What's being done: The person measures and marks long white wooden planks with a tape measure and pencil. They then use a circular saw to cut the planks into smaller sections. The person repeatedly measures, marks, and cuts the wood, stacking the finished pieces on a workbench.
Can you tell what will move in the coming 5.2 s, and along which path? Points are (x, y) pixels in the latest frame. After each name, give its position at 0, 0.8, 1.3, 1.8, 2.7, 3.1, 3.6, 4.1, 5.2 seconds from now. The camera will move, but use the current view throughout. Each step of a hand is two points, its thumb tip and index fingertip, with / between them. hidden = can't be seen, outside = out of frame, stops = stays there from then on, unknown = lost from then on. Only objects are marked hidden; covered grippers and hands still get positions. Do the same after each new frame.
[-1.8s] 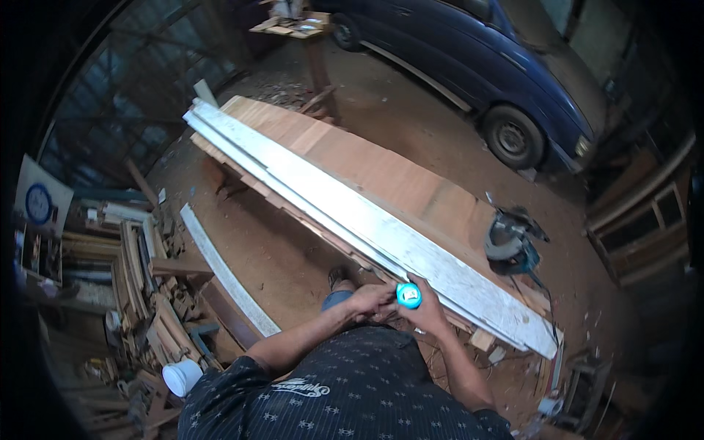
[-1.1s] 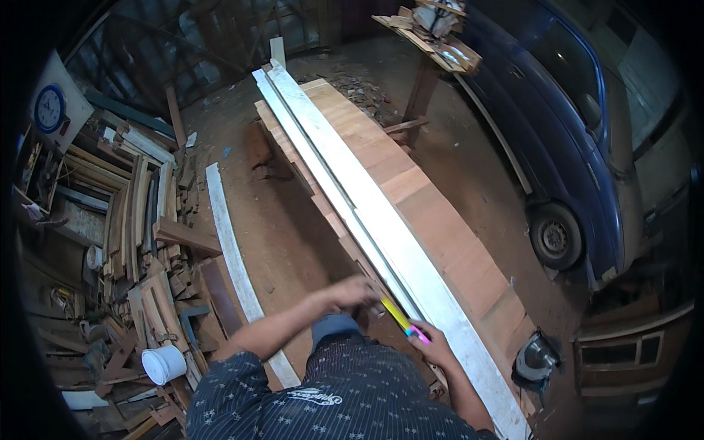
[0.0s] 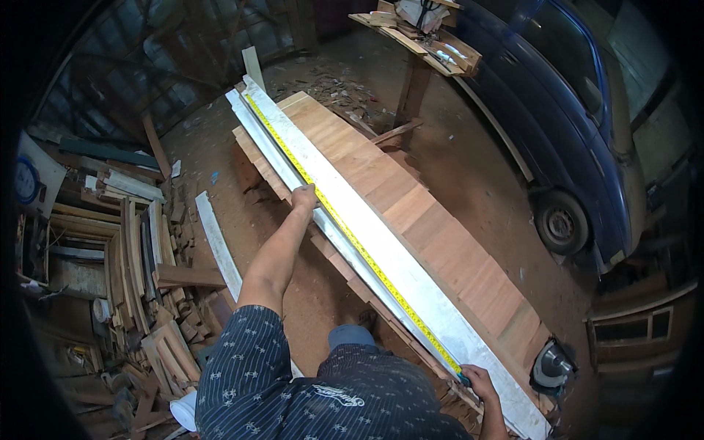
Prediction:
turquoise and pink tape measure: (465, 377) (447, 325) (445, 337) (530, 431) (503, 419) (478, 404) (495, 399) (514, 353) (508, 339)
left hand: (313, 185)/(315, 188) (411, 301)/(395, 282) (393, 279)/(379, 263) (397, 263)/(384, 254) (389, 261)/(370, 255) (448, 346)/(441, 340) (495, 396)/(489, 395) (520, 353)/(516, 347) (574, 360)/(572, 369)
right hand: (463, 371)/(459, 368) (438, 322)/(438, 320) (459, 354)/(463, 349) (528, 434)/(532, 428) (509, 430)/(511, 422) (487, 416)/(489, 406) (502, 401)/(499, 391) (552, 393)/(544, 395) (552, 388)/(556, 386)

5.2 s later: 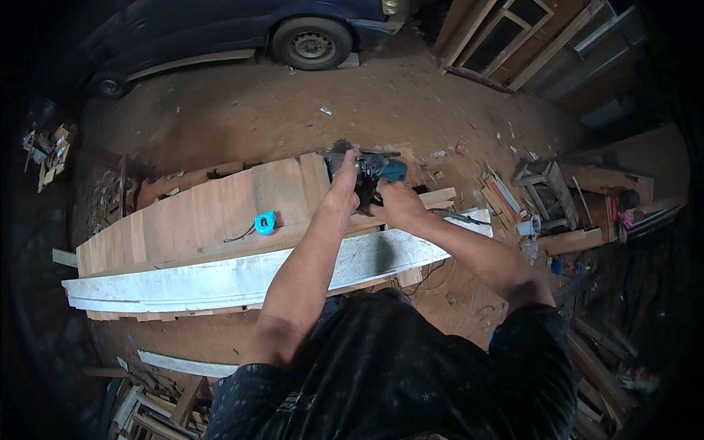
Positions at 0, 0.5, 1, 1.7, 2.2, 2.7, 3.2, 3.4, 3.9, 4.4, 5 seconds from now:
teal circular saw: (366, 178) (363, 179) (362, 179) (497, 181) (541, 296) (512, 315) (508, 314) (507, 313) (511, 311) (526, 281) (520, 274)
long white wooden plank: (275, 275) (275, 275) (275, 275) (275, 275) (350, 250) (401, 240) (445, 246) (470, 246) (474, 246) (455, 248) (448, 250)
left hand: (359, 151)/(380, 156) (349, 157)/(367, 171) (319, 291)/(306, 248) (308, 289)/(307, 244) (320, 284)/(332, 238) (373, 265)/(386, 223) (445, 228)/(447, 206) (490, 222)/(487, 201) (496, 218)/(487, 197) (475, 243)/(465, 209) (477, 245)/(465, 210)
right hand: (374, 204)/(385, 193) (374, 186)/(365, 199) (372, 231)/(376, 221) (491, 217)/(487, 195) (534, 296)/(535, 289) (500, 320)/(501, 314) (497, 321)/(496, 313) (495, 324)/(494, 316) (499, 325)/(497, 318) (509, 301)/(511, 291) (505, 294)/(506, 284)

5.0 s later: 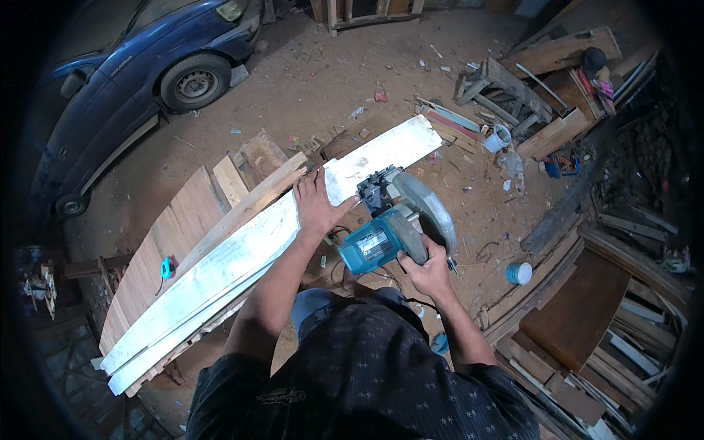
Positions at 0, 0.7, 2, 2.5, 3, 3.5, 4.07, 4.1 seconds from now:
turquoise and pink tape measure: (167, 268) (167, 268) (167, 272) (209, 324) (207, 341) (192, 332) (161, 332) (160, 334)
teal circular saw: (396, 223) (413, 206) (208, 206) stops
long white wooden plank: (271, 234) (248, 276) (236, 288) stops
left hand: (356, 202)/(319, 170) (299, 280)/(285, 237) (176, 269)/(173, 266) (210, 328)/(217, 323) (135, 382)/(138, 379) (136, 353)/(142, 350) (154, 336)/(159, 336) (156, 336)/(161, 336)
right hand: (402, 255)/(406, 240) (456, 232)/(459, 205) (220, 267)/(215, 254) (209, 328)/(214, 318) (228, 317)/(235, 313) (189, 329)/(196, 323) (154, 339)/(162, 333) (153, 340)/(160, 334)

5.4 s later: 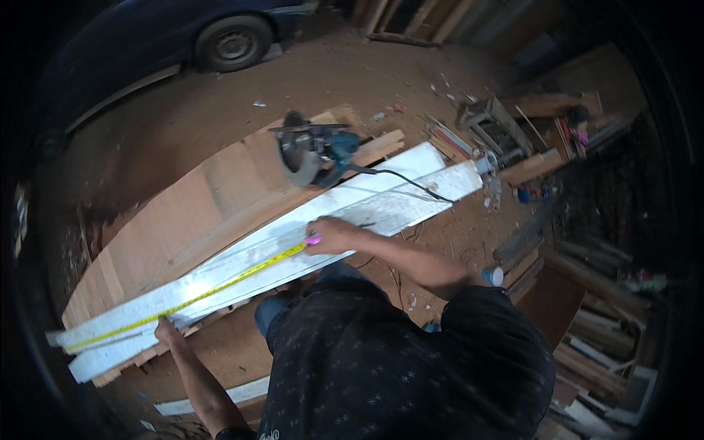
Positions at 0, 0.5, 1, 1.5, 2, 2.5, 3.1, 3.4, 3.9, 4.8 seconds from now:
turquoise and pink tape measure: (313, 239) (448, 201) (462, 197) (439, 207) (298, 255) (217, 301) (210, 293) (208, 281) (211, 232) (228, 221)
teal circular saw: (316, 152) (316, 152) (316, 152) (316, 152) (316, 152) (316, 152) (316, 152) (316, 152) (344, 119) (505, 233)
long white wooden plank: (261, 263) (261, 263) (261, 263) (261, 263) (261, 263) (261, 263) (261, 263) (261, 263) (261, 263) (294, 240)
left hand: (157, 312)/(167, 317) (153, 314)/(160, 312) (152, 307)/(161, 310) (162, 318)/(165, 317) (208, 308)/(209, 301) (191, 309)/(200, 298) (195, 275)/(217, 269) (193, 266)/(203, 265) (217, 228)/(206, 230) (314, 268)/(316, 216)
right hand: (310, 254)/(311, 237) (443, 213)/(440, 192) (457, 205)/(451, 189) (437, 218)/(432, 204) (299, 264)/(295, 250) (220, 303)/(218, 286) (210, 289)/(219, 276) (316, 220)/(318, 213) (350, 152)/(344, 147) (509, 240)/(507, 237)

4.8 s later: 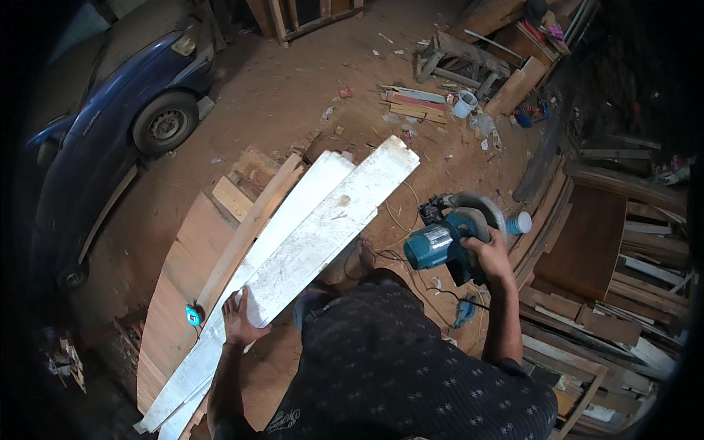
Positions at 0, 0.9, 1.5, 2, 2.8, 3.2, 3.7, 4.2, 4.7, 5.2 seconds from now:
teal circular saw: (453, 235) (462, 186) (436, 178) (428, 174) (414, 158) (404, 149) (391, 139) (488, 167) (493, 223) (483, 229)
long white wooden plank: (265, 293) (279, 232) (277, 234) (275, 234) (267, 241) (260, 243) (256, 250) (249, 275) (225, 285) (208, 277)
left hand: (267, 327)/(244, 287) (340, 219)/(315, 182) (361, 205)/(328, 171) (357, 205)/(323, 172) (357, 205)/(323, 173) (360, 212)/(325, 175) (355, 211)/(329, 180) (339, 250)/(315, 206) (328, 274)/(289, 218) (329, 269)/(273, 212)
right hand: (466, 241)/(465, 234) (466, 216)/(465, 203) (438, 206)/(437, 192) (429, 198)/(428, 186) (411, 180)/(409, 163) (394, 165)/(394, 154) (378, 147)/(378, 136) (494, 191)/(493, 179) (494, 232)/(495, 228) (483, 237)/(483, 232)

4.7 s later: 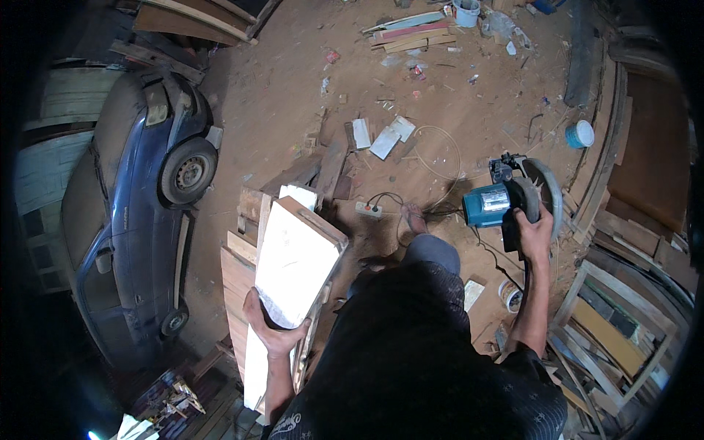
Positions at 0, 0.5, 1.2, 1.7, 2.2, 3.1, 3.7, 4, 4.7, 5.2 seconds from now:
teal circular saw: (513, 201) (501, 213) (503, 220) (459, 222) (345, 197) (223, 285) (232, 288) stops
long white wooden plank: (275, 308) (263, 318) (285, 291) (281, 293) (281, 312) (271, 341) (273, 335) (283, 317) (287, 338) (284, 346)
left hand: (309, 321)/(254, 292) (292, 332)/(237, 296) (315, 301)/(271, 269) (328, 264)/(289, 237) (325, 276)/(288, 259) (299, 323)/(284, 318) (298, 334)/(283, 332) (297, 334)/(289, 333) (306, 330)/(312, 312) (281, 336)/(289, 307)
right hand: (518, 210)/(522, 200) (503, 220)/(507, 208) (506, 225)/(508, 214) (479, 225)/(479, 205) (402, 179)/(391, 148) (252, 276)/(248, 275) (290, 296)/(279, 291) (317, 192)/(311, 169) (349, 187)/(351, 166) (333, 199)/(328, 162)

